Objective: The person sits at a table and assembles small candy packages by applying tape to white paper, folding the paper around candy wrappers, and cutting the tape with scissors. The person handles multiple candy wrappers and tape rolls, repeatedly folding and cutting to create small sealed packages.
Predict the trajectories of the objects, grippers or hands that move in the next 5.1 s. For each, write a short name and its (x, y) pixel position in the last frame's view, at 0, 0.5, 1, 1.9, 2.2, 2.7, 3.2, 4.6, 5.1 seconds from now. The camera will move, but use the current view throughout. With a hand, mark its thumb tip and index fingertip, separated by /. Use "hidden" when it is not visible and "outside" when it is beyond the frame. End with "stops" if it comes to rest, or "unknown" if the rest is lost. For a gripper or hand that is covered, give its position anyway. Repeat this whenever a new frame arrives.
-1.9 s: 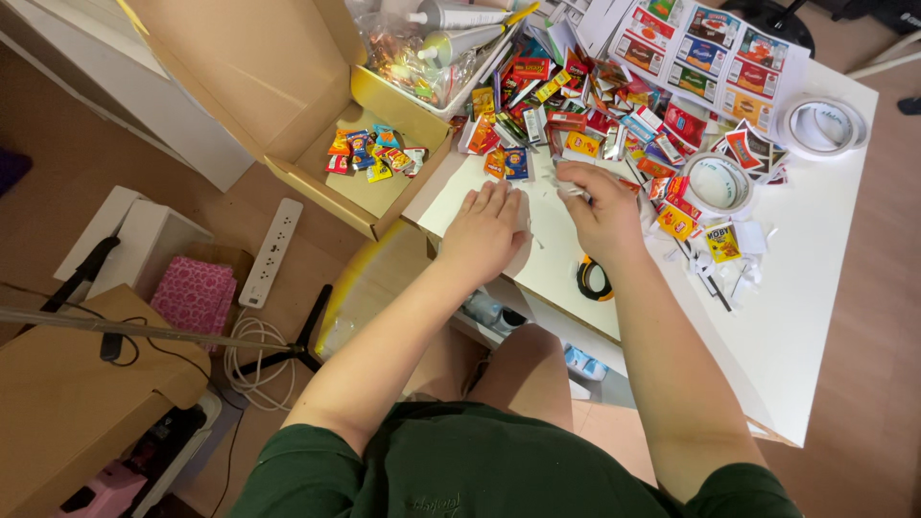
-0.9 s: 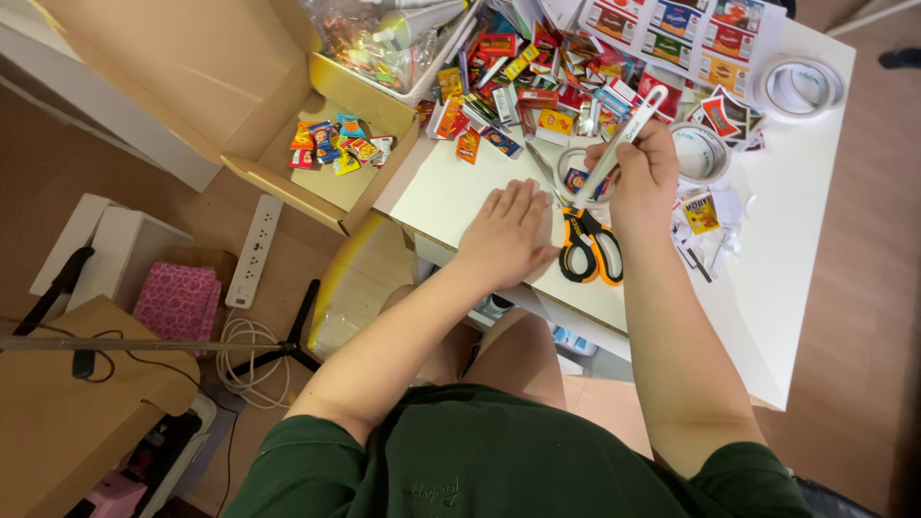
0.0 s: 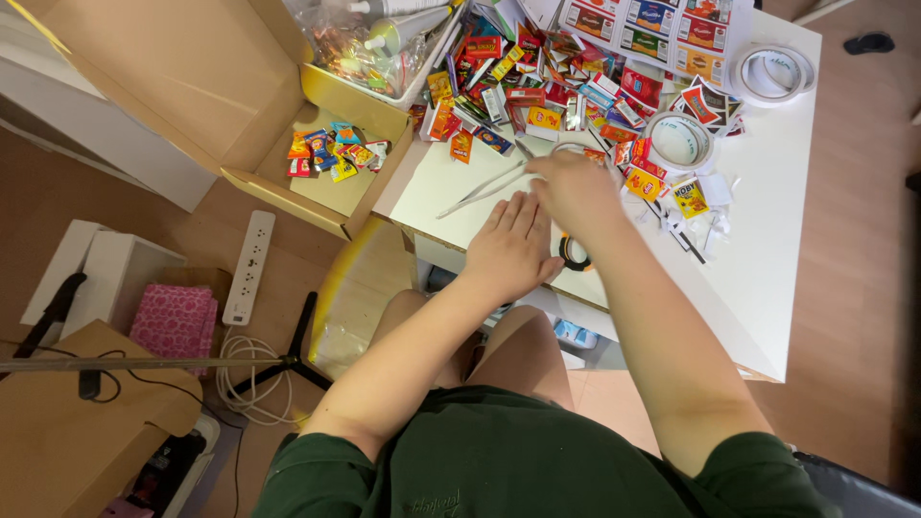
orange and black scissors: (570, 242) (577, 232) (603, 198) (658, 194) (670, 180) (692, 183) (730, 190) (731, 186) (736, 192)
thin tape roll: (571, 158) (581, 171) (592, 173) (656, 166) (670, 153) (692, 163) (729, 170) (681, 180) (685, 189)
blue snack wrapper: (576, 179) (576, 179) (576, 179) (576, 179) (576, 179) (576, 179) (606, 187) (549, 134) (549, 134)
left hand: (561, 258)/(541, 209) (569, 259)/(548, 206) (610, 258)/(586, 207) (625, 249)/(618, 204) (584, 219)/(602, 169) (593, 229)/(595, 208) (624, 201)/(629, 174) (598, 254)/(561, 202) (661, 255)/(632, 203)
right hand: (536, 186)/(525, 168) (563, 208)/(559, 172) (569, 196)/(560, 171) (610, 190)/(604, 161) (642, 188)/(645, 135) (668, 192)/(666, 141) (702, 196)/(712, 145) (690, 193)/(695, 146) (703, 201)/(705, 151)

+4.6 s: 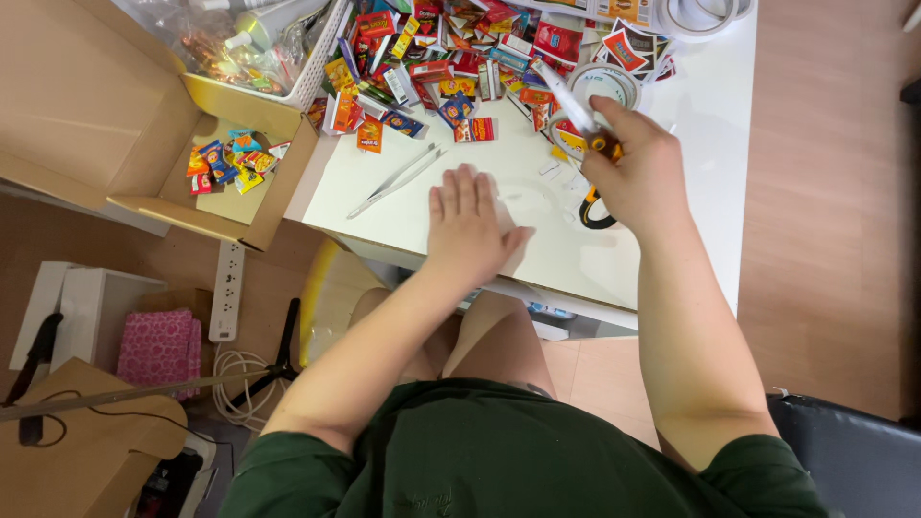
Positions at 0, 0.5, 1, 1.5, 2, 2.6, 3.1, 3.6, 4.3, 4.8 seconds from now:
orange and black scissors: (602, 144) (613, 150) (554, 214) (563, 209) (560, 221) stops
thin tape roll: (578, 141) (590, 149) (539, 186) (532, 185) (534, 192) (530, 202) (528, 188) (534, 203) stops
left hand: (523, 228)/(481, 179) (595, 219)/(562, 168) (435, 167)/(439, 147) (494, 222)/(499, 187) (510, 222)/(518, 211) (509, 225)/(509, 201) (475, 192)/(483, 193) (451, 185)/(451, 188) (459, 202)/(458, 190) (482, 222)/(478, 210)
right hand: (602, 152)/(598, 100) (616, 158)/(609, 104) (515, 204)/(501, 188) (509, 197)/(505, 190) (589, 163)/(589, 164) (562, 169)/(556, 163) (486, 198)/(491, 206) (552, 167)/(540, 165) (583, 182)/(581, 171) (596, 173)/(598, 168)

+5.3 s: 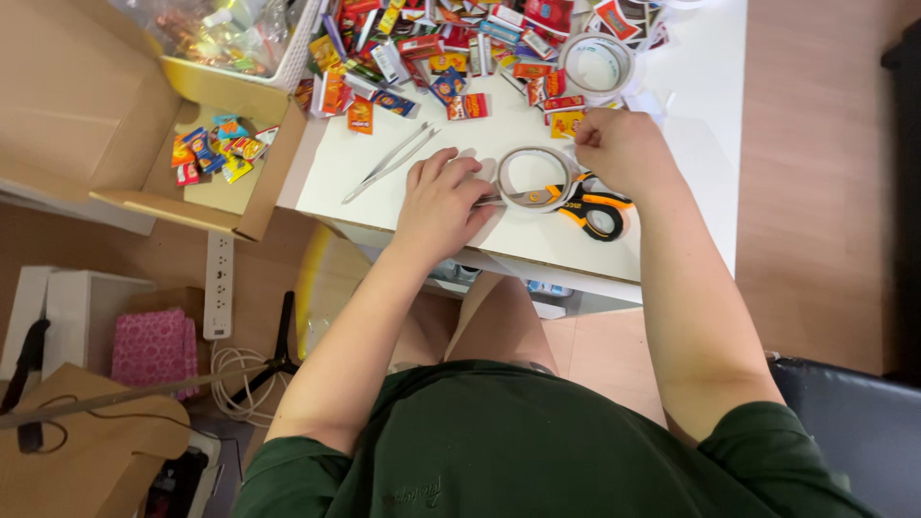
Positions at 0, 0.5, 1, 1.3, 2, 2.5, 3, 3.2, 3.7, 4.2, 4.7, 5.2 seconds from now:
bunch of red and yellow wrappers: (566, 115) (566, 115) (566, 115) (559, 113) (564, 115) (564, 119) (566, 122) (565, 122) (576, 116) (591, 115) (605, 100) (636, 77)
left hand: (490, 209)/(485, 192) (491, 208)/(488, 192) (491, 203)/(488, 189) (495, 143)/(500, 128) (545, 114)/(551, 106) (547, 125)/(552, 114) (542, 125)/(548, 119) (541, 126)/(546, 122) (533, 114)/(551, 97) (555, 106)/(555, 97) (563, 132)/(571, 116) (550, 124)/(568, 104)
right hand: (578, 154)/(581, 144) (585, 152)/(579, 147) (592, 98)/(588, 81) (571, 123)/(548, 78) (574, 129)/(567, 70) (566, 133)/(563, 108) (567, 130)/(566, 110) (568, 128)/(566, 111) (574, 120)/(575, 113) (581, 122)/(582, 111) (602, 106)/(606, 94) (629, 82)/(640, 71)

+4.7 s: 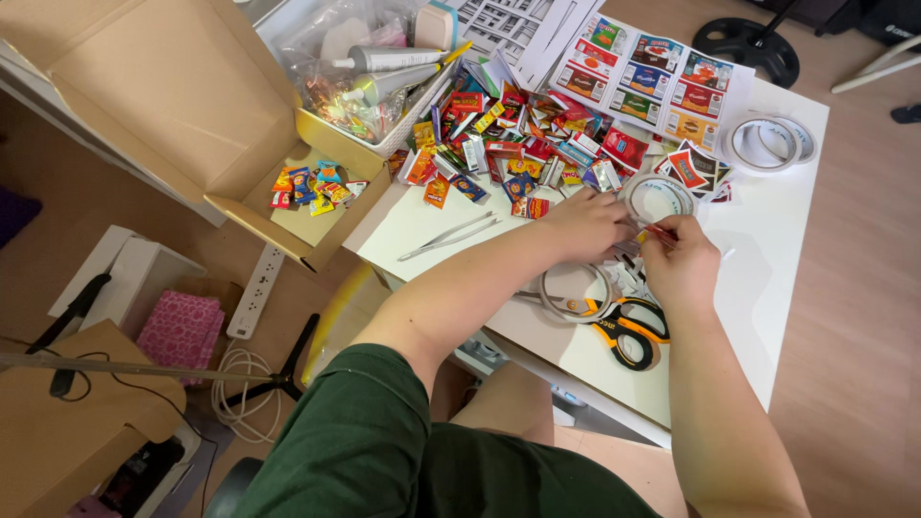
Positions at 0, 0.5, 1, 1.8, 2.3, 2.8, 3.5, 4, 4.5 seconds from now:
black and white paper strips: hidden (659, 265) (659, 265) (659, 265) (659, 265) (664, 276) (672, 233) (613, 201) (500, 165)
bunch of red and yellow wrappers: (656, 233) (689, 222) (683, 225) (669, 228) (671, 227) (670, 225) (700, 222) (695, 231) (604, 181)
left hand: (611, 249)/(622, 237) (601, 239)/(622, 226) (601, 222)/(604, 227) (600, 232)/(590, 227) (610, 223)/(621, 223) (600, 242)/(603, 238) (631, 186)/(634, 192) (550, 184)/(559, 184) (510, 212)/(514, 195)
right hand: (653, 237)/(659, 228) (683, 223)/(695, 217) (679, 229)/(687, 222) (667, 234)/(671, 225) (668, 234)/(674, 224) (667, 230)/(674, 222) (696, 219)/(700, 220) (689, 227)/(703, 221) (604, 178)/(606, 173)

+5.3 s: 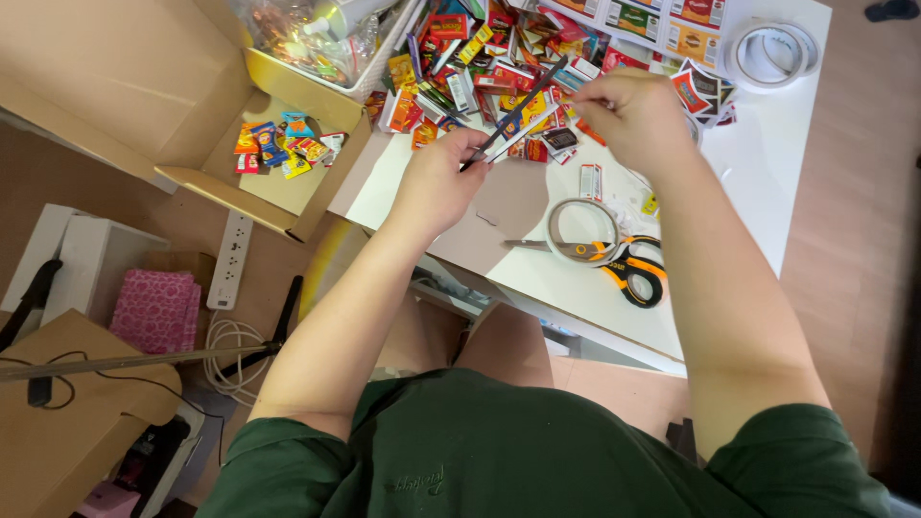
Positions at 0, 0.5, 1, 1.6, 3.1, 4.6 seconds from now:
black and white paper strips: (515, 115) (558, 164) (542, 127) (531, 124) (590, 117) (503, 104)
yellow wrapper with black lettering: (651, 206) (651, 206) (651, 206) (651, 206) (652, 159) (536, 124)
left hand: (484, 165)/(490, 143) (524, 190)/(549, 156) (514, 177)/(532, 165) (516, 185)/(526, 164) (593, 182)/(581, 167) (500, 189)/(508, 160)
right hand: (578, 102)/(576, 102) (649, 199)/(642, 199) (591, 183)/(609, 182) (641, 116)/(636, 102) (670, 166)/(668, 149) (579, 117)/(576, 107)

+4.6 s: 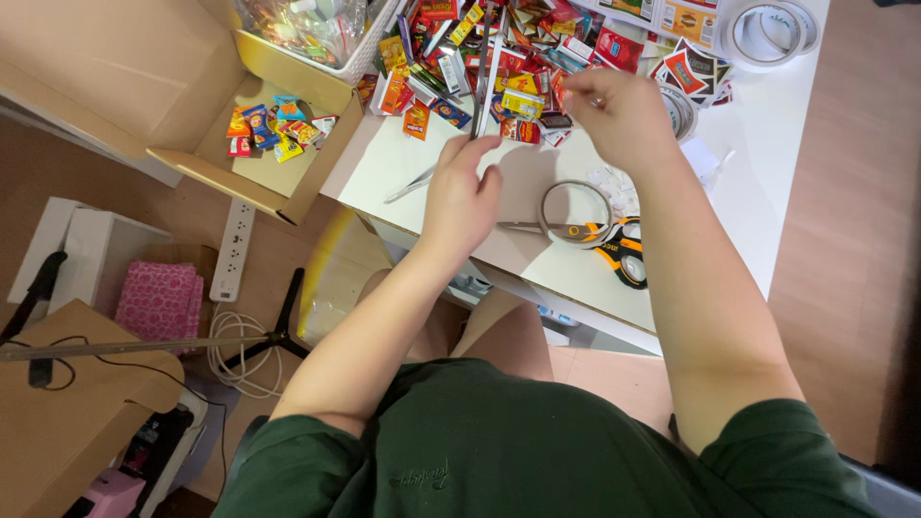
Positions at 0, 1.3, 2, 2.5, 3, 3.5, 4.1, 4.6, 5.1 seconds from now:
orange and black scissors: (597, 237) (597, 237) (625, 219) (664, 221) (629, 245) (618, 259) stops
black and white paper strips: (488, 79) (498, 144) (518, 155) (525, 170) (556, 171) (558, 169) (561, 173) stops
white tape backing scraps: (616, 187) (616, 187) (616, 187) (616, 187) (616, 187) (667, 172) (672, 169) (669, 181) (684, 176)
left hand: (489, 168)/(497, 139) (475, 198)/(479, 169) (493, 211)/(500, 180) (502, 220)/(508, 188) (531, 221)/(539, 201) (532, 227)/(543, 203) stops
right hand: (567, 95)/(565, 86) (579, 183)/(575, 165) (604, 207)/(609, 193) (652, 201)/(652, 178) (610, 236)/(609, 211) (598, 190)/(605, 184) (643, 184)/(648, 186) (655, 189)/(660, 194) (688, 174)/(684, 169)

